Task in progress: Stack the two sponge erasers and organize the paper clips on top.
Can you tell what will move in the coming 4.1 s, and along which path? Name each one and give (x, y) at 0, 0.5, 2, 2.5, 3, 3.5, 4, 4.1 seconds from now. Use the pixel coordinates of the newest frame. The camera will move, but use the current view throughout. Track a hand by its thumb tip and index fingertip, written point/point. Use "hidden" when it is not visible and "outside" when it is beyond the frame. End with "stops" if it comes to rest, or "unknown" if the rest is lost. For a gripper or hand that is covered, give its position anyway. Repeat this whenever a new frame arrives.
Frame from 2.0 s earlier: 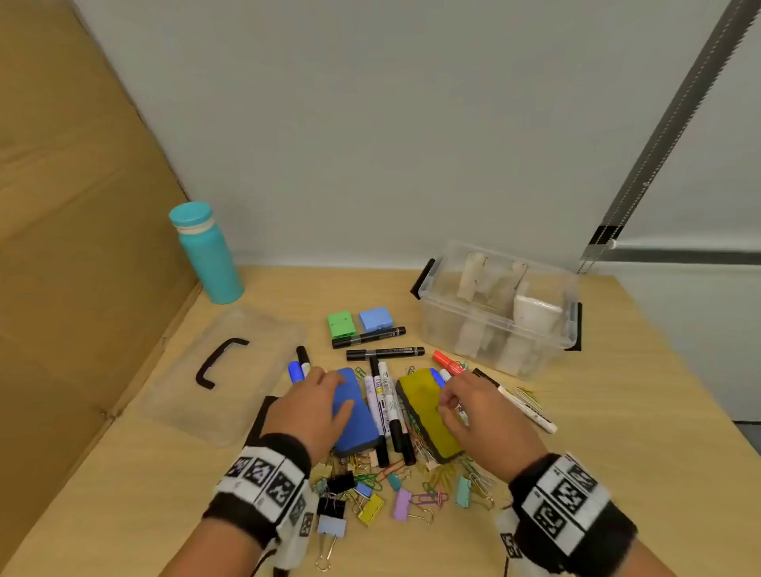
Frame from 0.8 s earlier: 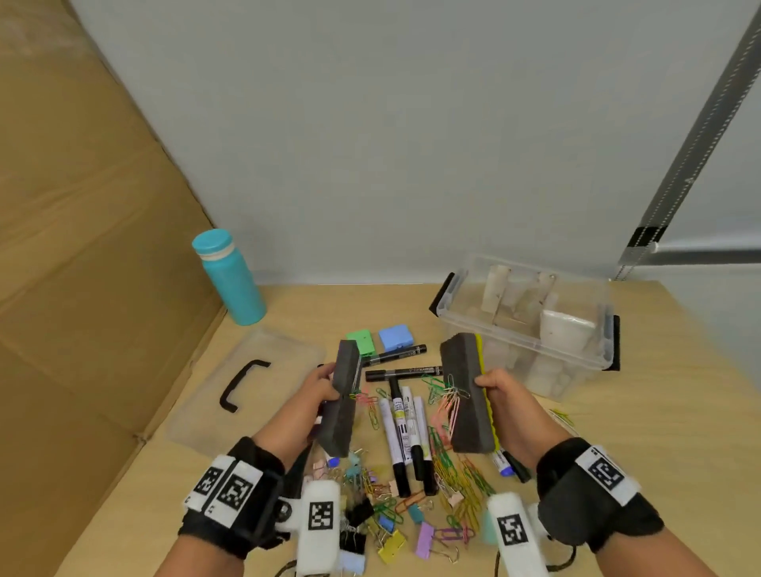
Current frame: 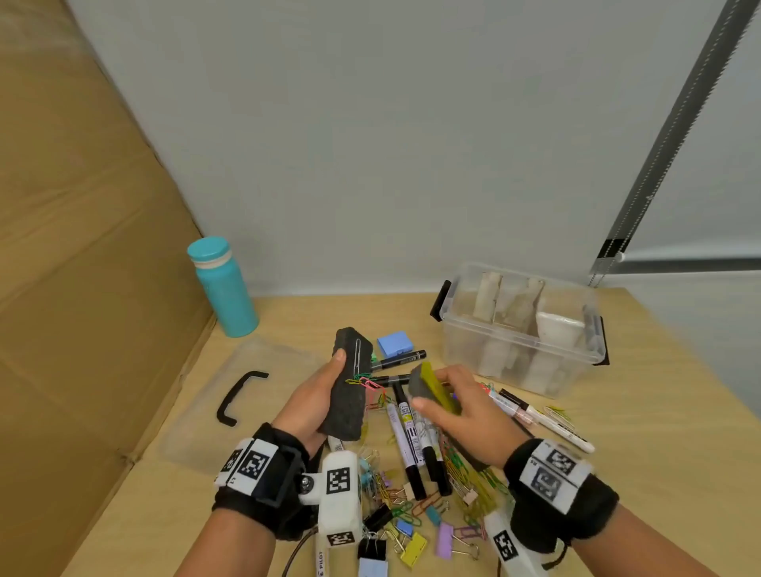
blue sponge eraser: (348, 384) (360, 374) (327, 387) (350, 401) (358, 391) (328, 401) stops
yellow sponge eraser: (435, 399) (394, 408) (425, 397) (416, 393) (390, 395) (359, 397) stops
bunch of colored paper clips: hidden hidden hidden (419, 415) (414, 399) (386, 402) (371, 398) (375, 400)
left hand: (345, 351)/(368, 368) (352, 349)/(376, 361) (316, 358)/(339, 360) (354, 382)/(357, 368) (385, 386)/(391, 371) (352, 374)/(359, 365) (330, 372)/(346, 363) (333, 376)/(352, 367)
right hand: (413, 401)/(421, 383) (371, 435)/(380, 372) (408, 422)/(407, 364) (417, 363)/(410, 362) (390, 346)/(370, 333) (393, 385)/(384, 377) (433, 412)/(410, 395) (417, 401)/(402, 380)

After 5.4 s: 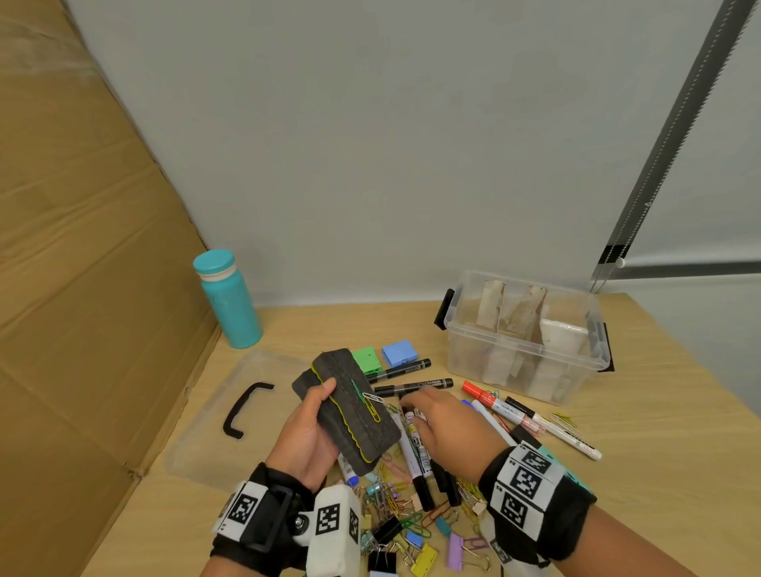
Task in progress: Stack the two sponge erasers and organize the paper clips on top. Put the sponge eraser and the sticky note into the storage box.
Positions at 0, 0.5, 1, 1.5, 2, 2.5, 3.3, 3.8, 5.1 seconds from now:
blue sponge eraser: (323, 407) (332, 417) (334, 418) (355, 432) (225, 434) (183, 479) (316, 421) (355, 416) (451, 381)
yellow sponge eraser: (356, 404) (364, 412) (367, 414) (384, 429) (269, 430) (225, 467) (348, 420) (378, 412) (473, 378)
black eraser with printed back: hidden hidden hidden hidden (304, 501) (295, 507) (478, 389) (534, 297) hidden
left hand: (335, 381)/(357, 377) (345, 389)/(366, 382) (348, 388)/(369, 384) (381, 400)/(387, 389) (253, 398)/(269, 384) (210, 433)/(222, 421) (332, 389)/(345, 387) (359, 381)/(367, 377) (475, 369)/(452, 343)
right hand: (412, 411)/(398, 397) (396, 414)/(398, 416) (397, 404)/(394, 405) (391, 406)/(385, 403) (380, 446)/(358, 430) (317, 488)/(291, 480) (488, 398)/(484, 388) (553, 276)/(548, 264) (468, 320)/(454, 331)

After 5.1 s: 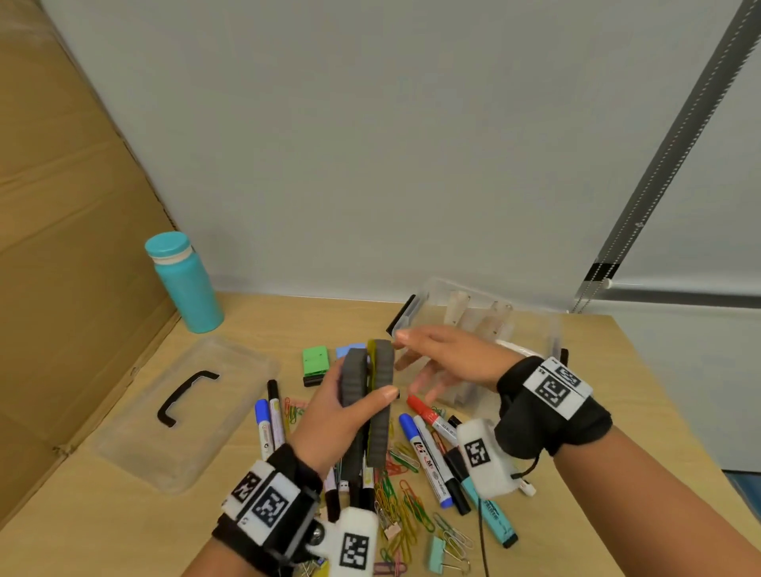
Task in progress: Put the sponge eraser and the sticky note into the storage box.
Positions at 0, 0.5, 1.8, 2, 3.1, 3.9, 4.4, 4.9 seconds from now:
blue sponge eraser: (353, 404) (336, 398) (328, 410) (383, 369) (468, 346) (476, 347) stops
yellow sponge eraser: (380, 402) (471, 293) (470, 346) (470, 346) hidden hidden hidden hidden
small light blue block: (348, 351) (348, 351) (348, 351) (348, 351) (348, 351) (348, 351) (342, 355) (372, 311)
left hand: (392, 391)/(379, 359) (359, 360)/(359, 350) (351, 393)/(341, 359) (414, 394)/(390, 344) (420, 333)/(417, 303) (328, 350)/(337, 321) (300, 370)/(328, 351) (304, 367)/(323, 344)
right hand: (394, 338)/(388, 345) (495, 274)/(480, 250) (478, 317)/(480, 309) (449, 302)/(444, 299) (474, 325)/(472, 315) (418, 314)/(406, 292) (354, 371)/(348, 352) (368, 317)/(376, 306)

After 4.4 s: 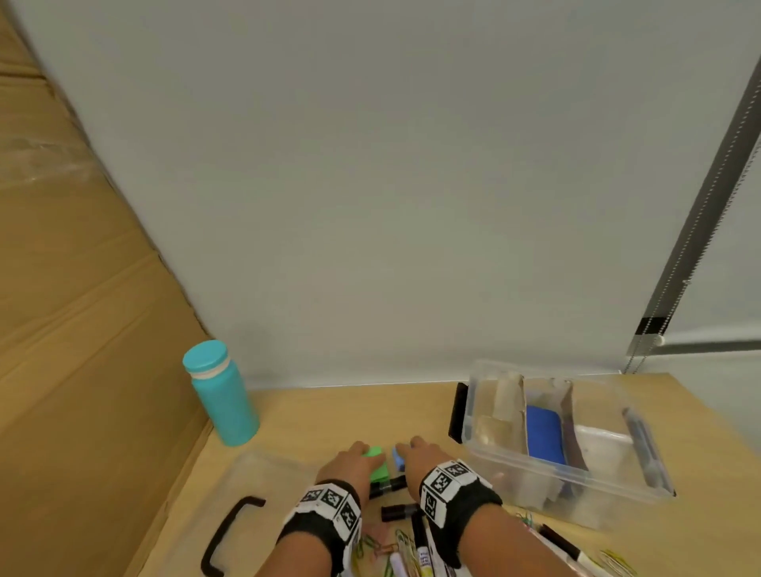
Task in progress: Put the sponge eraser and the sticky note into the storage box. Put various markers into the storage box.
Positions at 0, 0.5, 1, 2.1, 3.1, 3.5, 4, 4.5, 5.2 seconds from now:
small light blue block: (400, 458) (444, 416) (548, 430) hidden (541, 447) stops
small green block: (377, 464) (378, 475) (372, 474) (547, 457) (543, 410) (541, 416) (539, 424) stops
teal highlighter: outside outside outside outside outside outside outside outside (628, 551)
left hand: (356, 483)/(382, 453) (361, 480)/(377, 446) (378, 486)/(361, 441) (545, 473)/(515, 419) (505, 432)/(486, 396) (506, 433)/(488, 397) (508, 435)/(488, 398) outside/(559, 575) outside
right hand: (417, 478)/(403, 453) (442, 424)/(447, 410) (554, 428)/(552, 407) (559, 425)/(519, 413) (540, 404)/(544, 382) unknown

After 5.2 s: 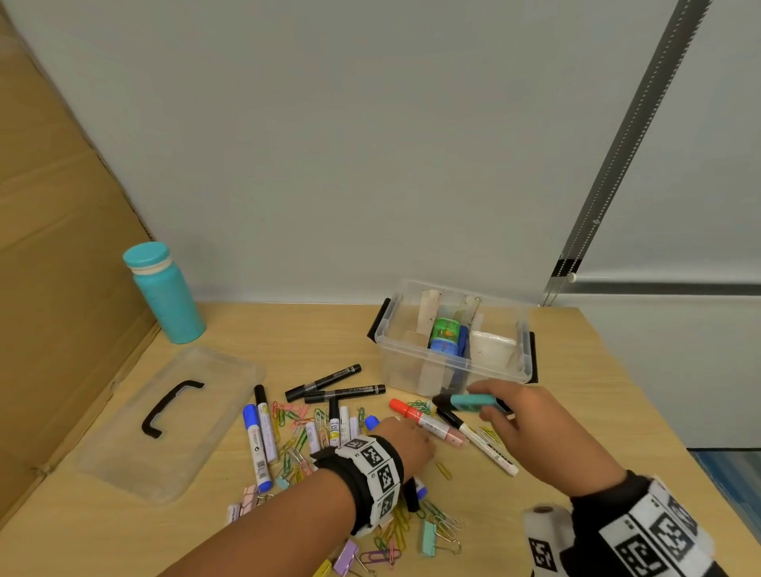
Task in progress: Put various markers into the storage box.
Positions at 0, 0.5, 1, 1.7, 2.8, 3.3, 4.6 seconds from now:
teal highlighter: (472, 401) (403, 326) (404, 354) stops
white marker with blue cap: (397, 459) (352, 432) (339, 397) (394, 313) (393, 339) stops
white marker with black cap: (407, 482) (341, 446) (326, 413) (298, 413) (415, 332) hidden hidden
thin white marker with black cap: (477, 440) (477, 440) (477, 440) (477, 440) (477, 440) (477, 440) (418, 314)
black marker: (323, 382) (323, 382) (323, 382) (323, 382) hidden (356, 368) (272, 377)
left hand: (401, 460)/(422, 443) (337, 428)/(371, 411) (329, 415)/(353, 395) (305, 415)/(326, 396) (397, 328)/(430, 315) (355, 376)/(364, 370) (280, 385)/(292, 372)
right hand: (481, 408)/(459, 389) (413, 322)/(409, 322) (358, 385)/(337, 360) (406, 306)/(404, 300) (492, 370)/(510, 346) (494, 372)/(514, 345) (412, 311)/(415, 311)

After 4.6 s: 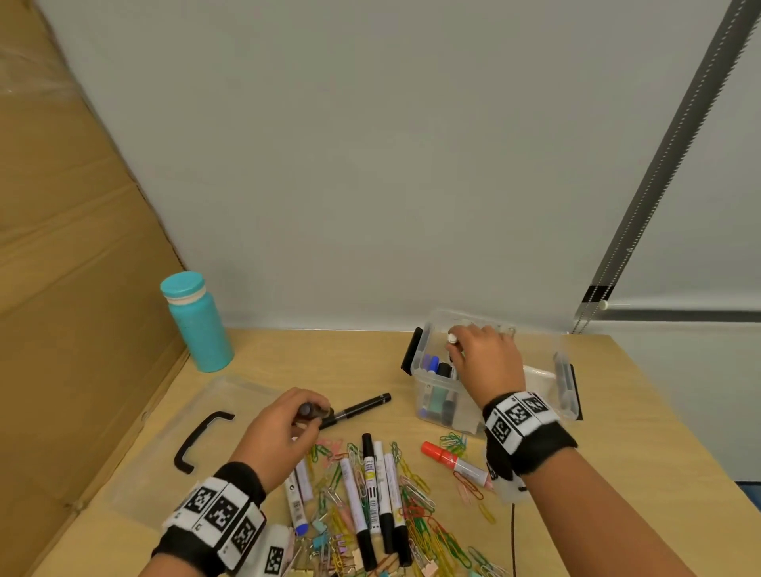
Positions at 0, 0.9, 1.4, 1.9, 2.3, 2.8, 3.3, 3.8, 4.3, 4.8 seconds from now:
thin white marker with black cap: (453, 345) (442, 372) (437, 386) stops
marker with red cap: (457, 464) (457, 464) (457, 464) (457, 464) (459, 466) (480, 423) (441, 351) (431, 375) stops
black marker: (309, 412) (453, 358) (452, 370) (452, 370) (452, 370) (452, 370) (452, 370) (452, 370) hidden hidden
black marker: (356, 409) (371, 404) (377, 401) (375, 410) (347, 397) (328, 417) (333, 428) (374, 408) (453, 369) (450, 366)
left hand: (319, 421)/(332, 408) (463, 386)/(469, 355) (364, 394)/(373, 375) (353, 418)/(361, 403) (354, 412)/(352, 400) (336, 426)/(331, 365) (342, 424)/(341, 404) (381, 414)/(396, 390) (434, 369)/(464, 345) (358, 441)/(374, 431)
right hand: (450, 343)/(452, 343) (550, 391)/(570, 364) (550, 392)/(569, 366) (547, 394)/(566, 365) (477, 477)/(470, 456) (485, 427)/(481, 418) (443, 337)/(439, 339) (537, 385)/(554, 361) (541, 390)/(566, 363) (546, 393)/(565, 368)

